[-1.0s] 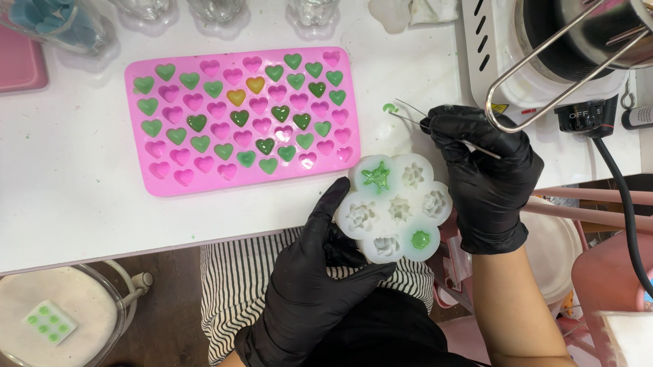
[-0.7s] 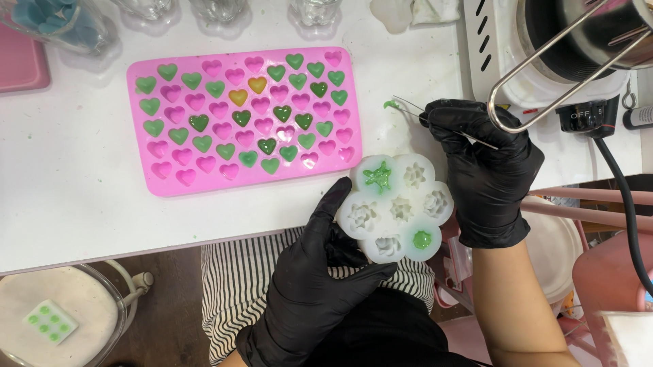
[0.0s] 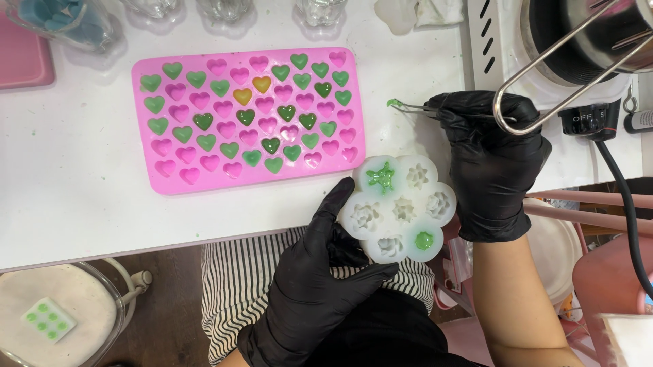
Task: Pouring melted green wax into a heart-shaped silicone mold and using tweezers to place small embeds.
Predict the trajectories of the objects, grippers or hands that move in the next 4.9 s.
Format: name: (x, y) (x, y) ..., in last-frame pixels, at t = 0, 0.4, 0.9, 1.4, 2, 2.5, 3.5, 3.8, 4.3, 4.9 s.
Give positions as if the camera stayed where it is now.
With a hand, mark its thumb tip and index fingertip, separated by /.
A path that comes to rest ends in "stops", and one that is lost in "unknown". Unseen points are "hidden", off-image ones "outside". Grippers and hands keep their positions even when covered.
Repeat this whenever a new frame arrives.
metal tweezers: (447, 114) (453, 118) (467, 204) (461, 121) (450, 116) (451, 125) (444, 214) (439, 222) stops
right hand: (442, 107)/(450, 104) (453, 112)/(479, 103) (466, 200)/(483, 194) (458, 121)/(497, 112) (445, 113)/(460, 108) (450, 122)/(470, 111) (425, 205)/(449, 196) (424, 211)/(446, 203) (432, 206)/(456, 203) (426, 203)/(451, 197)

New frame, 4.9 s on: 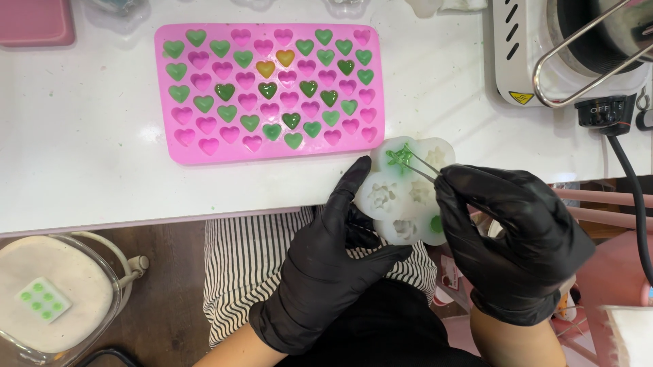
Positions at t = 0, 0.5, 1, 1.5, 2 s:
metal tweezers: (456, 192) (459, 200) (480, 190) (483, 115) (472, 111)
white flower-shaped silicone mold: (413, 192) (411, 189) (412, 187) (411, 189) (405, 180)
left hand: (407, 258)/(363, 163) (403, 258)/(396, 172) (405, 257)/(364, 153) (414, 252)/(351, 169) (411, 244)/(349, 151)
right hand: (438, 183)/(464, 175) (444, 188)/(471, 189) (478, 189)/(502, 190) (477, 134)/(487, 116) (471, 173)/(480, 148)

